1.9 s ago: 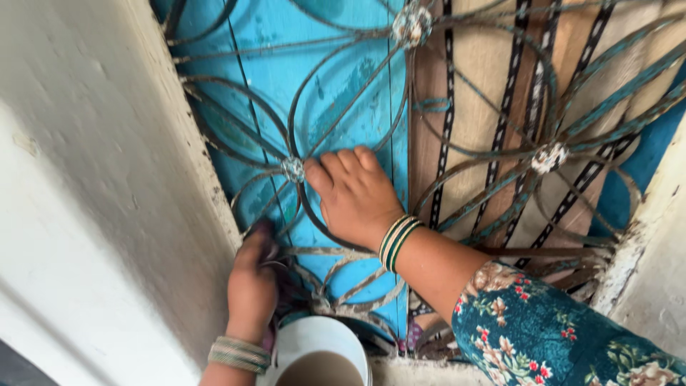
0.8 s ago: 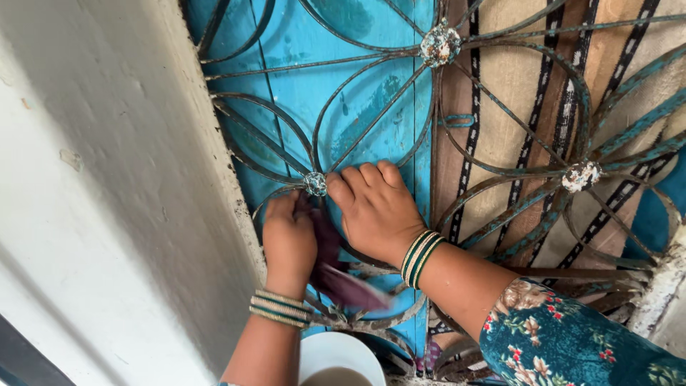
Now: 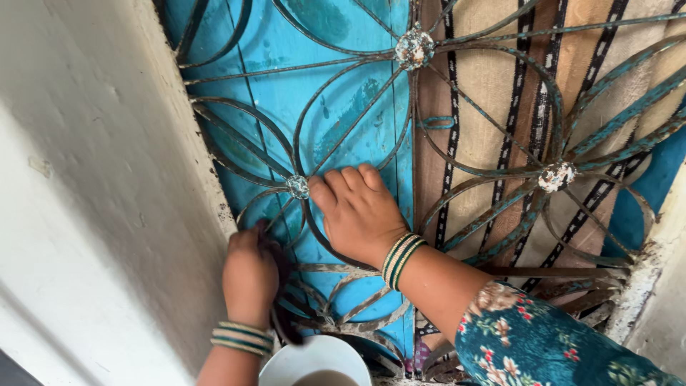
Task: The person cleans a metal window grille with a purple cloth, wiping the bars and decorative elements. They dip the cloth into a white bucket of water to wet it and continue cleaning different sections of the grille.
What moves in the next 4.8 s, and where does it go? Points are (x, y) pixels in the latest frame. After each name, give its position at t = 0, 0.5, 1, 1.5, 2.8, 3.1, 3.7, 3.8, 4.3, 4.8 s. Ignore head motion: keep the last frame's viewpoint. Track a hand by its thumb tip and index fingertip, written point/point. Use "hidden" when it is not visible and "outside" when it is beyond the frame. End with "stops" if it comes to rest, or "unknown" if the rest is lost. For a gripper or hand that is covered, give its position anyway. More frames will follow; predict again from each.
purple cloth: (282, 279) (277, 283) (270, 236) (269, 224) (276, 256) (279, 253) outside outside outside outside
left hand: (260, 242)/(261, 223) (253, 249)/(259, 228) (237, 205)/(236, 188) (260, 213)/(260, 185) (250, 220)/(260, 192) (255, 213)/(258, 196) (309, 359)/(315, 336) outside outside outside
right hand: (328, 203)/(314, 179) (328, 202)/(316, 178) (329, 203)/(316, 179) (325, 205)/(314, 180) (326, 203)/(314, 178) (328, 203)/(316, 179) (330, 330)/(315, 321) (336, 380)/(331, 376) outside outside

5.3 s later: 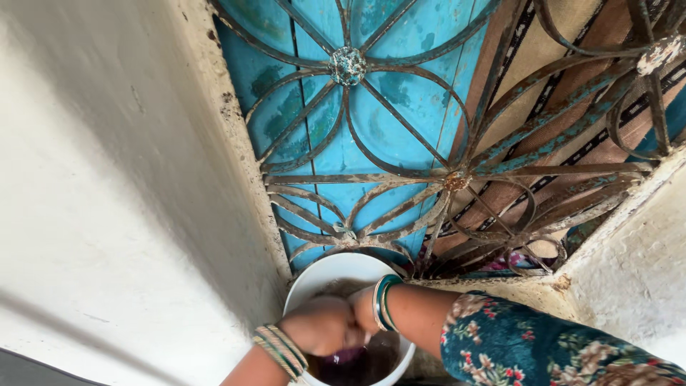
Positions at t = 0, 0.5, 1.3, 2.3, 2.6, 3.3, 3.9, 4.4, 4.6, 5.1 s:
purple cloth: (345, 350) (335, 297) hidden (341, 303) (439, 307) (503, 292) (362, 215) (393, 214) (415, 210) (395, 214)
white bucket: (349, 323) (349, 323) (349, 323) (357, 327) (460, 326) (558, 310) stops
left hand: (359, 338)/(345, 337) (298, 208)/(313, 223) (306, 280)/(319, 271) (337, 280)/(320, 283) (448, 273)/(420, 282) (483, 269)/(487, 275) (375, 216)/(342, 201) (405, 229)/(388, 202) (422, 212)/(404, 192) (397, 223)/(385, 207)
right hand: (364, 340)/(369, 334) (310, 295)/(307, 316) (299, 304)/(304, 285) (405, 359)/(412, 341) (491, 337)/(500, 320) (516, 259)/(531, 251) (409, 235)/(401, 223) (431, 233)/(414, 227) (429, 233)/(418, 230) (437, 239)/(429, 233)

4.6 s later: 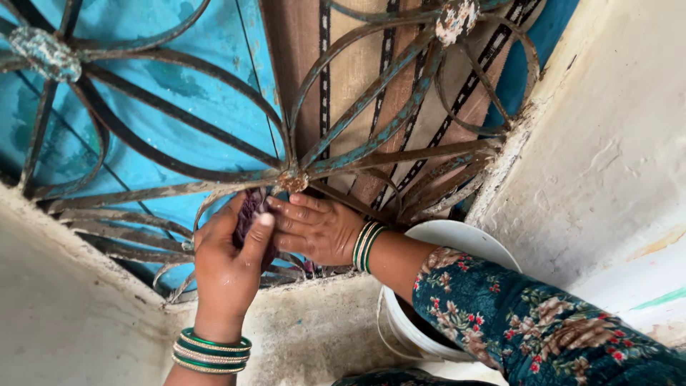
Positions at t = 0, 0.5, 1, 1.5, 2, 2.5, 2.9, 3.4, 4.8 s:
purple cloth: (255, 220) (245, 223) (266, 216) (276, 240) (245, 259) (242, 260) (280, 230) (278, 242) (282, 232)
left hand: (261, 222)/(242, 200) (244, 235)/(235, 216) (259, 224)/(254, 205) (273, 216)/(268, 198) (247, 232)/(246, 222) (239, 246)/(232, 229) (272, 207)/(269, 194) (266, 212)/(268, 199) (265, 214)/(261, 199)
right hand: (292, 238)/(277, 237) (295, 247)/(283, 241) (301, 239)/(290, 219) (301, 265)/(319, 192) (305, 245)/(311, 185) (311, 234)/(308, 205) stops

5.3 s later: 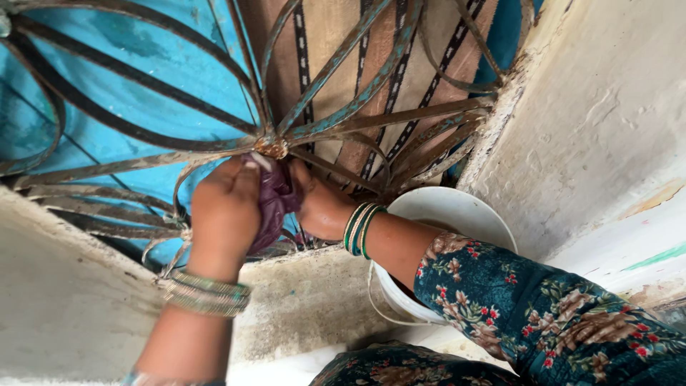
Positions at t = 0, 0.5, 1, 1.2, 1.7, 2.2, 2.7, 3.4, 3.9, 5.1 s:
purple cloth: (273, 200) (215, 238) (289, 214) (261, 214) (280, 227) (254, 217) (279, 236) (229, 232) (289, 209) (137, 183)
left hand: (251, 175)/(253, 166) (206, 236)/(195, 217) (276, 187)/(270, 169) (250, 230)/(242, 213) (264, 201)/(271, 189) (243, 229)/(231, 216) (263, 215)/(265, 195) (218, 250)/(210, 235) (275, 190)/(273, 186) (134, 180)/(120, 178)
right hand: (287, 202)/(283, 174) (297, 203)/(279, 153) (292, 179)/(279, 185) (295, 208)/(286, 172) (286, 187)/(274, 195) (293, 204)/(290, 172) (285, 189)/(280, 182) (293, 209)/(284, 179) (293, 190)/(280, 181) (261, 178)/(277, 171)

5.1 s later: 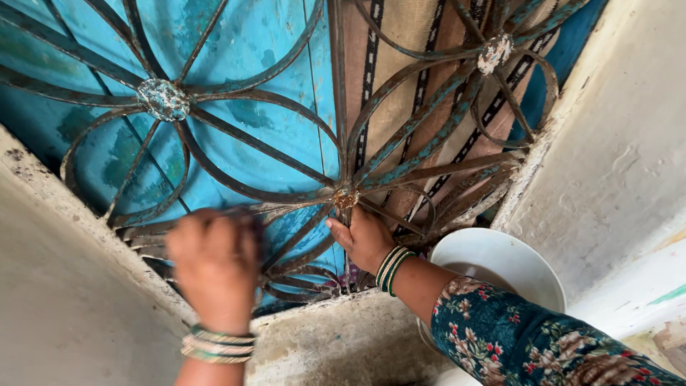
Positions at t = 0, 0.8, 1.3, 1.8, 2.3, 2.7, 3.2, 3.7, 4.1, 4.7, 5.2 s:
purple cloth: (247, 231) (178, 242) (214, 221) (230, 217) (248, 215) (173, 242) (149, 272) (215, 261) (181, 263) (213, 277) (173, 267)
left hand: (243, 228)/(235, 227) (160, 246)/(159, 235) (232, 251)/(205, 210) (226, 246)/(233, 210) (273, 242)/(262, 210) (200, 262)/(178, 219) (181, 288)/(141, 259) (221, 280)/(215, 238) (190, 278)/(167, 251) (218, 305)/(193, 278) (211, 285)/(173, 254)
right hand: (330, 223)/(339, 217) (329, 221)/(340, 216) (333, 223)/(342, 219) (311, 207)/(315, 184) (336, 162)/(323, 132) (338, 158)/(325, 143) (331, 165)/(320, 158) (328, 163)/(319, 165) (329, 164)/(320, 166) (329, 161)/(321, 170) (325, 165)/(317, 170)

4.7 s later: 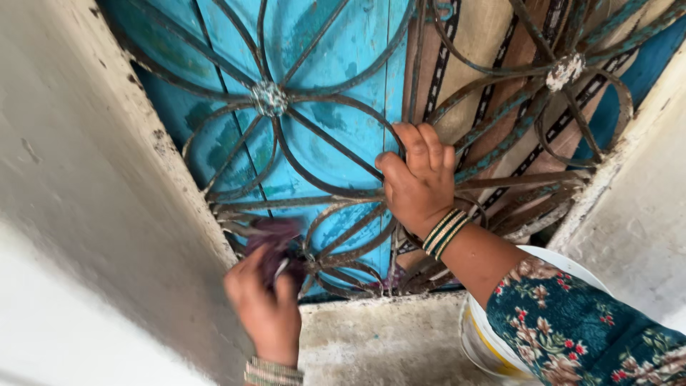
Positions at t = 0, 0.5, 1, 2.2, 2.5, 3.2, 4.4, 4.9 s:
purple cloth: (279, 251) (244, 240) (233, 237) (251, 240) (287, 254) (254, 262) (256, 268) (316, 310)
left hand: (279, 276)/(264, 249) (272, 261)/(245, 229) (250, 256)/(230, 228) (255, 253)/(231, 222) (294, 290)/(288, 250) (267, 276)/(237, 249) (259, 280)/(234, 243) (311, 313)/(282, 272)
right hand: (389, 160)/(382, 167) (385, 164)/(378, 167) (388, 164)/(381, 167) (324, 217)/(304, 189) (322, 209)/(309, 185) (325, 213)/(313, 189) (332, 212)/(319, 190) (331, 211)/(319, 190)

